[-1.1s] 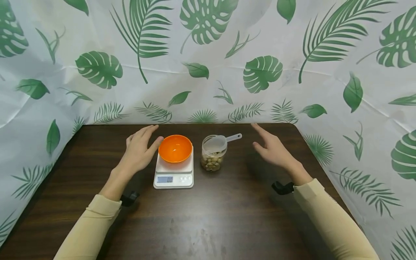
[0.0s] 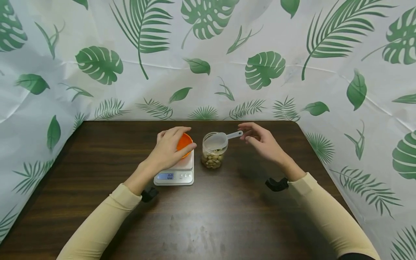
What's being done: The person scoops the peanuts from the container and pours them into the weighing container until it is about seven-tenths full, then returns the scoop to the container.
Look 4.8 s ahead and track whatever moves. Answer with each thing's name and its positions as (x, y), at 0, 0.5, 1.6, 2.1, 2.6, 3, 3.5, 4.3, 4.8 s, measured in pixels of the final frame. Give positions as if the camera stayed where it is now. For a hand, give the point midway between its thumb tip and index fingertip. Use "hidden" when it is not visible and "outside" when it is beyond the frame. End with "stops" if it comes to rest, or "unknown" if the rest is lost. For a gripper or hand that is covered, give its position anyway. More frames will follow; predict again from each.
translucent plastic scoop: (222, 139) (222, 139) (221, 139) (220, 138) (221, 137) (223, 135) (226, 132) (221, 137) (217, 140)
left hand: (200, 137) (209, 139) (218, 142) (221, 142) stops
right hand: (249, 131) (241, 134) (233, 136) (233, 135) (232, 134) (234, 132) (236, 129) (227, 136) (224, 140)

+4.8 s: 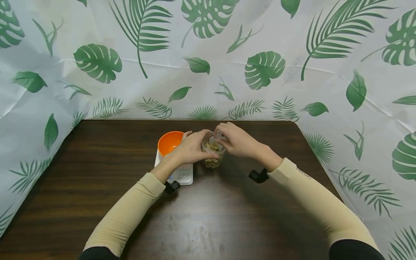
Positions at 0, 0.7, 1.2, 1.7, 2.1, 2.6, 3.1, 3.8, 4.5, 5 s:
right hand: (223, 140) (222, 141) (221, 140) (225, 137) (221, 141) (222, 140) (222, 139) (225, 137) (225, 136) (230, 133)

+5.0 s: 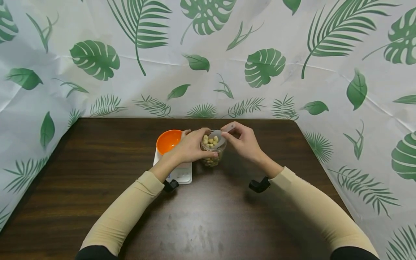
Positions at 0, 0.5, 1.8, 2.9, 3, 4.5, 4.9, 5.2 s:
translucent plastic scoop: (218, 136) (218, 136) (219, 136) (222, 135) (222, 135) (226, 136) (227, 135) (229, 133)
scoopful of peanuts: (211, 141) (211, 141) (210, 140) (212, 137) (212, 137) (214, 136) stops
left hand: (222, 142) (221, 142) (220, 139) (221, 138) (221, 137) (223, 136) (220, 136) (217, 135)
right hand: (229, 132) (229, 135) (231, 134) (237, 133) (237, 133) (242, 133) stops

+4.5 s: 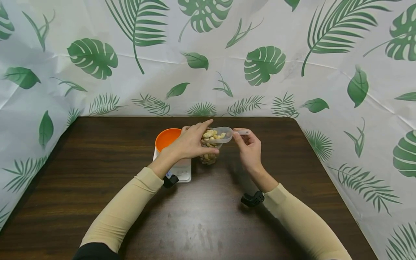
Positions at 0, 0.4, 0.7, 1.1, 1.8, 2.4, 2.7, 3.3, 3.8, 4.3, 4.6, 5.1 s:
translucent plastic scoop: (225, 134) (226, 134) (228, 132) (227, 129) (216, 125) (208, 124) (203, 125) (202, 126) (206, 124) (216, 122) (222, 122) (226, 123)
scoopful of peanuts: (213, 134) (214, 134) (215, 132) (212, 129) (197, 126) (190, 126) (185, 128) (166, 144) stops
left hand: (222, 135) (219, 134) (216, 133) (209, 132) (191, 132) (182, 138) (180, 141) (180, 142) (179, 141) (180, 142) (180, 140) (188, 136)
right hand: (241, 131) (243, 131) (243, 129) (243, 126) (233, 120) (225, 120) (220, 120) (217, 122) (221, 119) (232, 116) (238, 116) (240, 117)

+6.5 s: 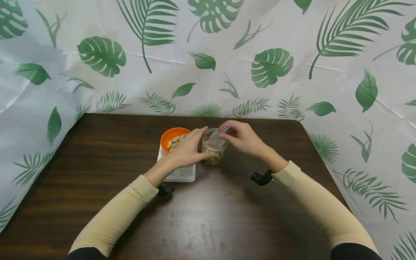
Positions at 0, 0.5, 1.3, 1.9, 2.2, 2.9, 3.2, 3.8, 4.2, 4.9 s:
translucent plastic scoop: (218, 137) (216, 140) (217, 138) (218, 137) (220, 136) (224, 133) (225, 133) (226, 132) (225, 131) (216, 140)
right hand: (226, 134) (223, 138) (228, 132) (231, 131) (234, 129) (240, 128) (241, 128) (242, 127) (241, 126) (225, 136)

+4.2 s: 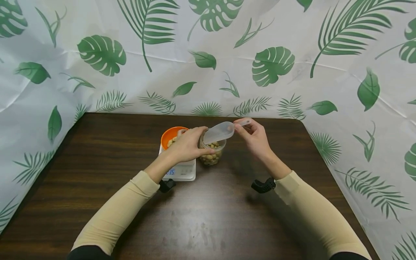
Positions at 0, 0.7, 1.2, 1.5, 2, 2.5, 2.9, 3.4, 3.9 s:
translucent plastic scoop: (226, 130) (217, 139) (218, 135) (220, 133) (224, 132) (226, 131) (229, 130) (229, 129) (222, 124)
scoopful of peanuts: hidden hidden (209, 144) (209, 141) (210, 140) (210, 138) (213, 136) (213, 134) (207, 129)
left hand: (219, 140) (217, 140) (217, 140) (217, 140) (217, 140) (218, 140) (217, 140) (217, 140) (207, 137)
right hand: (242, 125) (226, 135) (228, 130) (233, 128) (237, 126) (241, 126) (244, 126) (244, 124) (240, 119)

